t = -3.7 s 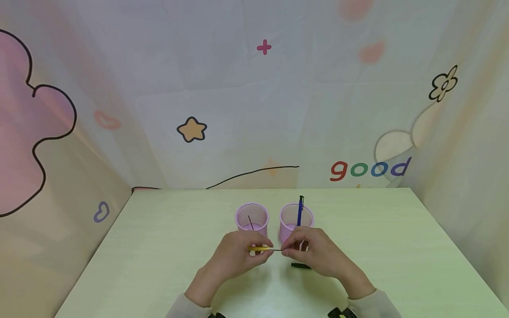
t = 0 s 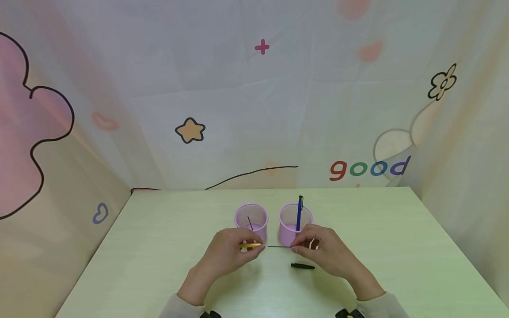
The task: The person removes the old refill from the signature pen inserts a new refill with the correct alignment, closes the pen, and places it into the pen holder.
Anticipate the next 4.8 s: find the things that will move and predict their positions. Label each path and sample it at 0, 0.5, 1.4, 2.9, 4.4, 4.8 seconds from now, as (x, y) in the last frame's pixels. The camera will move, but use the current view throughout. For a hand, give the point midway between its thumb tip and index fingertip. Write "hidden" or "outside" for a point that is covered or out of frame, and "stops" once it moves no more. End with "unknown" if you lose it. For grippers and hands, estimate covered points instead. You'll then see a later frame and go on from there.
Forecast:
thin black pen refill: (284, 246) (284, 249) (284, 253) (283, 259) (282, 267) (282, 268)
right hand: (293, 243) (293, 245) (293, 249) (291, 254) (289, 260) (289, 262)

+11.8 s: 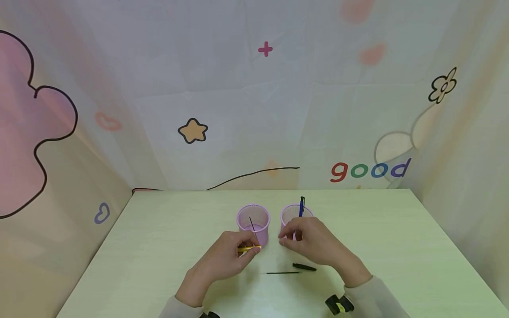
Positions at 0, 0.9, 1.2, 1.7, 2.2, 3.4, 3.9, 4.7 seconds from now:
right hand: (281, 236) (270, 221) (267, 219) (260, 218) (257, 216) stops

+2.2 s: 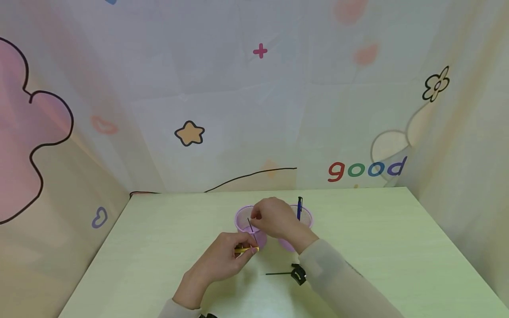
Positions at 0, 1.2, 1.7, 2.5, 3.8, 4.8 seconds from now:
thin black pen refill: (252, 230) (253, 234) (253, 234) hidden (255, 222) (256, 206)
right hand: (255, 217) (254, 218) (252, 215) (254, 215) (253, 204) (256, 195)

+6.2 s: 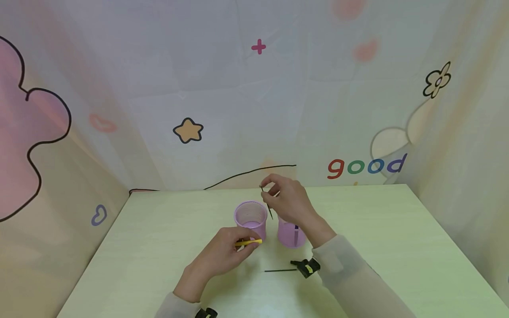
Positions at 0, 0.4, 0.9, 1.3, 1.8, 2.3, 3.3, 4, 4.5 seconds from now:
thin black pen refill: (267, 203) (272, 208) (278, 214) (282, 218) (287, 225) (291, 233) (292, 236) (291, 241) (291, 243)
right hand: (263, 189) (269, 196) (273, 201) (277, 210) (282, 218) (284, 225) (290, 232) (291, 238) (292, 240)

